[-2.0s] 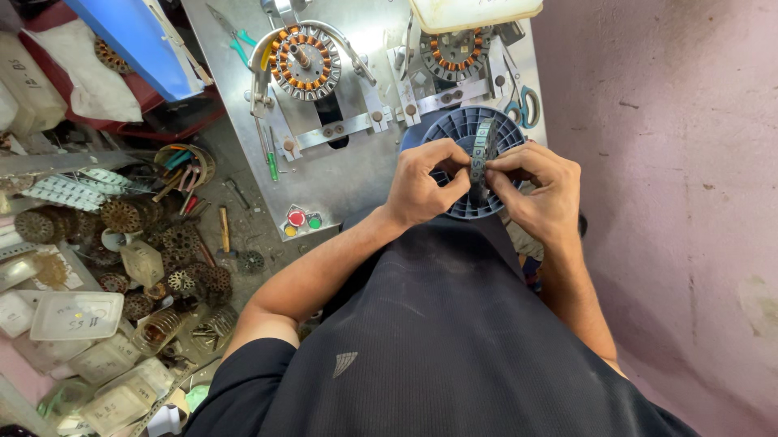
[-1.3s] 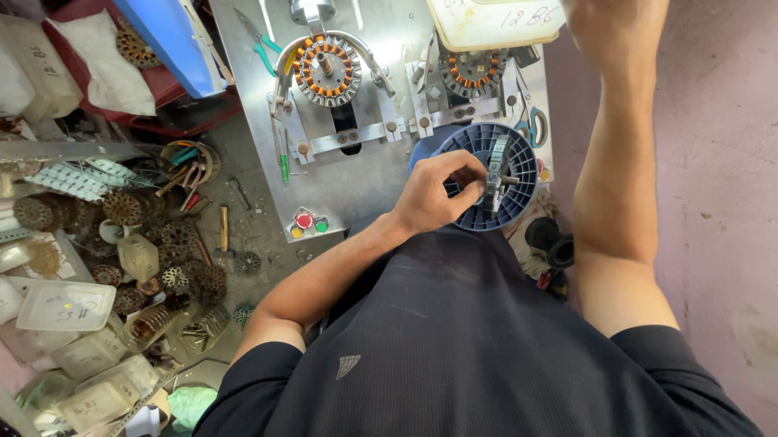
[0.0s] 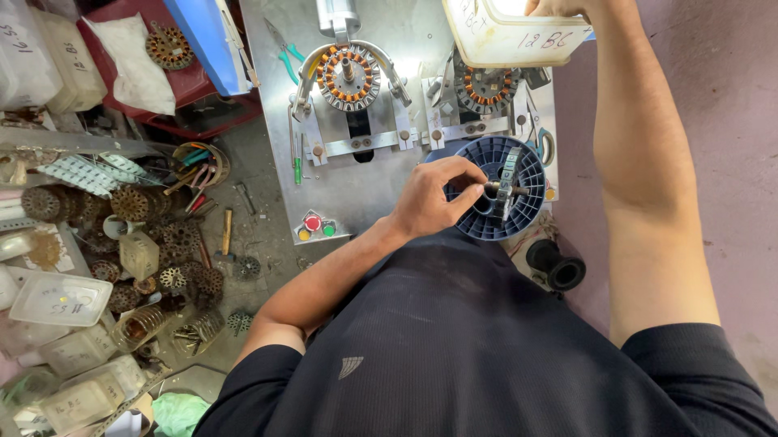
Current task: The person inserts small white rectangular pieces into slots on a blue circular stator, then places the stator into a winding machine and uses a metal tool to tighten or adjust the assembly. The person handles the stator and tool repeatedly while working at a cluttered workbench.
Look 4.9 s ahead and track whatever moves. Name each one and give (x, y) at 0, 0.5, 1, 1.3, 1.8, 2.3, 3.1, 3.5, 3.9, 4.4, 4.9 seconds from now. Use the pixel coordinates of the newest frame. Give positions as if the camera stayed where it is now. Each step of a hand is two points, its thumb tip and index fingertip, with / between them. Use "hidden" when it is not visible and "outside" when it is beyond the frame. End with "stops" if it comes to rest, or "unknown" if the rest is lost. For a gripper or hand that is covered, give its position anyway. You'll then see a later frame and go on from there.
grey slotted stator core on a metal shaft: (506, 186) (520, 172) stops
small white rectangular insulation piece: hidden hidden (553, 34) (509, 116) (493, 194) (502, 191) (487, 195) (482, 205) (480, 204) (495, 199) (504, 206)
left hand: (480, 187)/(482, 182) (480, 166)/(481, 159) (508, 110)/(503, 69) (499, 106)/(499, 105) (493, 183)/(502, 186) (492, 197)/(496, 186) (475, 201)/(476, 196) (474, 205)/(471, 204) (471, 204)/(469, 203) (493, 198)/(493, 193) (494, 210)/(497, 204)

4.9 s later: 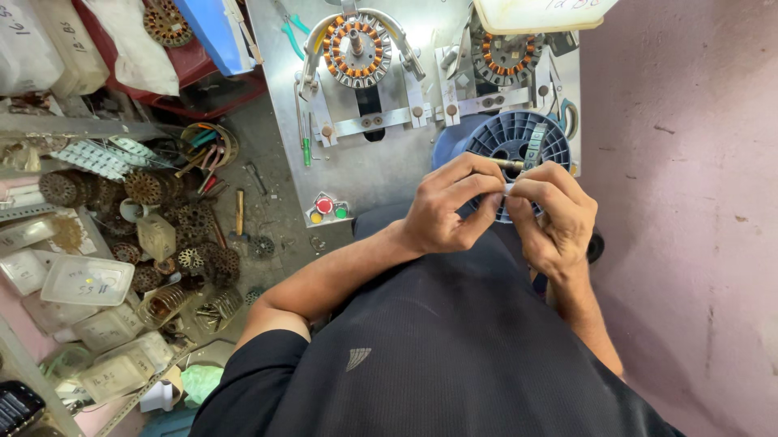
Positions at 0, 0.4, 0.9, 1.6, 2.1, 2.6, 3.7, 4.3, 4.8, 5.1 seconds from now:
grey slotted stator core on a metal shaft: (532, 155) (532, 155) (521, 161) (527, 156) (533, 154) (527, 150) (516, 152) (520, 156) (530, 172) (534, 176)
small white rectangular insulation piece: (508, 189) (525, 187) (521, 157) (522, 169) (523, 166) hidden hidden hidden hidden hidden
left hand: (498, 194)/(500, 188) (508, 195)/(513, 187) (513, 218)/(529, 117) (500, 168)/(505, 154) (505, 169)/(508, 161) (506, 170)/(509, 164) (490, 153)/(488, 145) (491, 151)/(490, 146) (502, 145)/(499, 140) (511, 155)/(510, 149)
right hand: (510, 191)/(511, 190) (527, 188)/(537, 177) (526, 162)/(536, 152) (531, 172)/(535, 162) (533, 170)/(535, 161) (588, 42)/(585, 26) outside outside outside outside

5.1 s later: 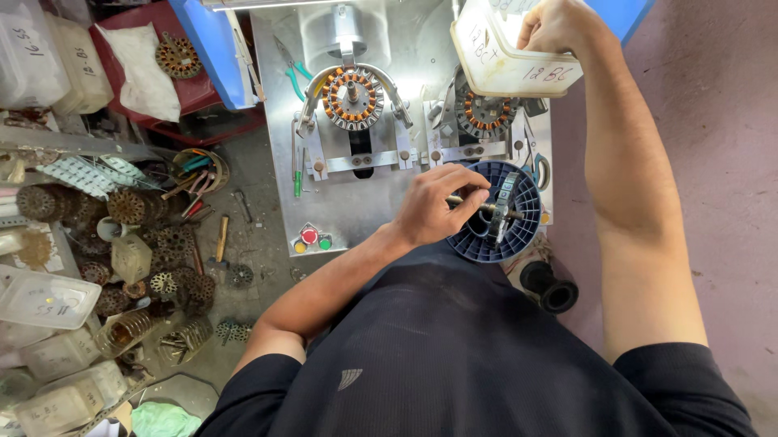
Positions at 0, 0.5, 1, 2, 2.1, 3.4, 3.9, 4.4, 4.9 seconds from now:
small white rectangular insulation piece: hidden (574, 24) (521, 193) (502, 213) (501, 215) (515, 205) (515, 213) (512, 211) (507, 209)
left hand: (485, 193)/(485, 188) (479, 177)/(483, 161) (518, 189)/(514, 183) (491, 212)/(493, 210) (490, 213)/(491, 213) (518, 253)/(521, 176) (493, 211)/(499, 199) (494, 213)/(500, 204) (493, 213)/(492, 210)
right hand: (530, 59)/(525, 43) outside (529, 191)/(524, 181) (503, 213)/(513, 212) (500, 212)/(510, 212) (518, 213)/(520, 202) (525, 215)/(527, 206) (517, 217)/(520, 208) (514, 214)/(517, 206)

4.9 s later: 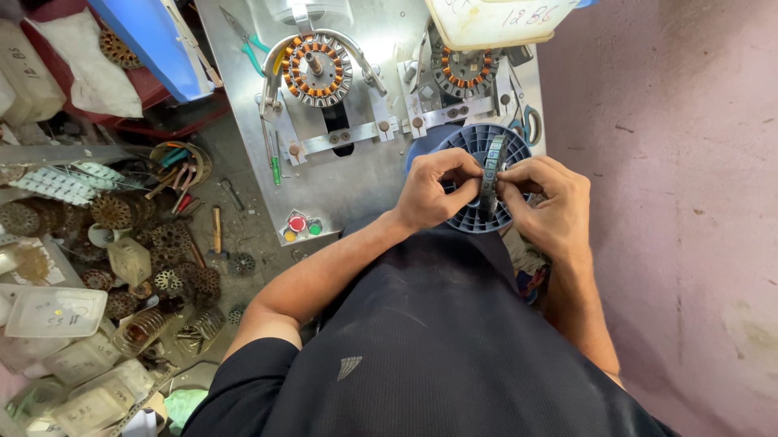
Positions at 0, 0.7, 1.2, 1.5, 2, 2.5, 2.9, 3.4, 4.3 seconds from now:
grey slotted stator core on a metal shaft: (491, 175) (486, 166) (488, 140) (487, 151) (487, 148) (493, 165) stops
small white rectangular insulation piece: hidden hidden hidden hidden hidden hidden (493, 123) (495, 168) (489, 177)
left hand: (479, 182)/(478, 179) (478, 173)/(478, 171) (481, 193)/(479, 155) (482, 196)/(482, 162) (481, 187)/(483, 155) (478, 152)/(470, 134) (487, 132)/(489, 112) (485, 171)/(484, 166) (478, 168)/(484, 169)
right hand: (501, 180)/(503, 172) (501, 178)/(501, 169) (546, 129)/(536, 128) unknown

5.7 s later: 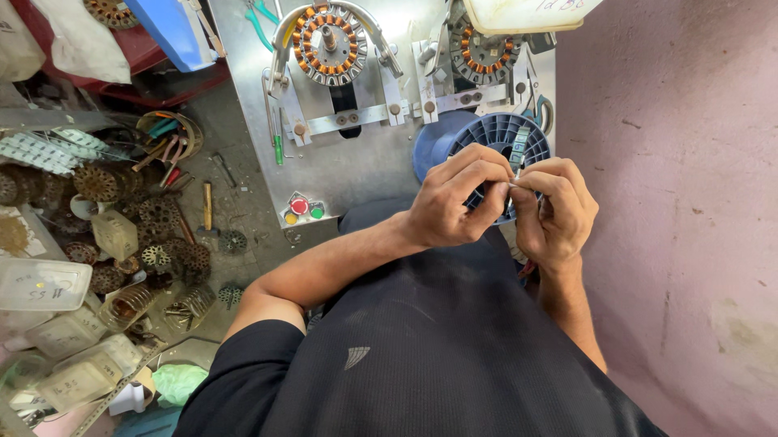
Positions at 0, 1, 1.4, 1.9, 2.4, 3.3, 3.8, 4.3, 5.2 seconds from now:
grey slotted stator core on a metal shaft: (517, 158) (517, 158) (517, 158) (517, 158) (517, 158) (517, 158) (507, 172) (506, 167) (512, 164)
small white rectangular insulation piece: (512, 183) (540, 170) (542, 170) (541, 168) (541, 167) (547, 170) (524, 166) (519, 171) (525, 164)
left hand: (501, 182)/(504, 179) (420, 140)/(408, 137) (361, 116)/(335, 88) (352, 99)/(330, 67) (351, 90)/(330, 58) (459, 141)/(439, 106) (516, 220)/(527, 126) (506, 211)/(517, 137) (504, 168)/(506, 162)
right hand: (512, 177)/(521, 179) (543, 174)/(552, 163) (541, 173)/(553, 168) (538, 171)/(553, 167) (537, 170)/(553, 168) (548, 172)/(557, 172) (528, 173)/(536, 164) (520, 178)/(528, 162) (532, 168)/(535, 160)

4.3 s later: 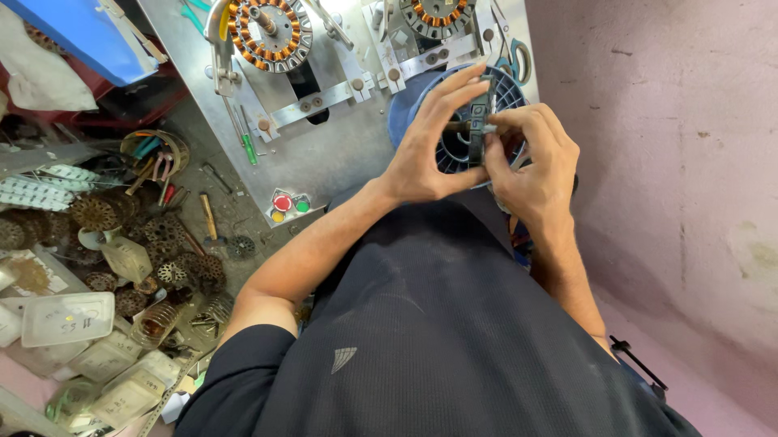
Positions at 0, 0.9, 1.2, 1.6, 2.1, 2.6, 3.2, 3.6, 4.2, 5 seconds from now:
grey slotted stator core on a metal shaft: (479, 126) (489, 121) (494, 107) stops
small white rectangular insulation piece: hidden hidden hidden hidden hidden hidden outside (466, 127) (515, 122) (479, 129)
left hand: (484, 173)/(480, 91) (474, 128)/(474, 121) (484, 114)/(486, 106) (483, 119)/(476, 107) (482, 118)/(473, 112) (470, 119)/(463, 116) (446, 116)/(440, 83) (457, 131)/(450, 118) (466, 126)/(462, 112) (470, 149)/(466, 134)
right hand: (492, 136)/(497, 117) (504, 123)/(504, 114) outside outside outside outside outside (479, 115)/(488, 116) (521, 115)/(537, 104) (483, 135)/(488, 129)

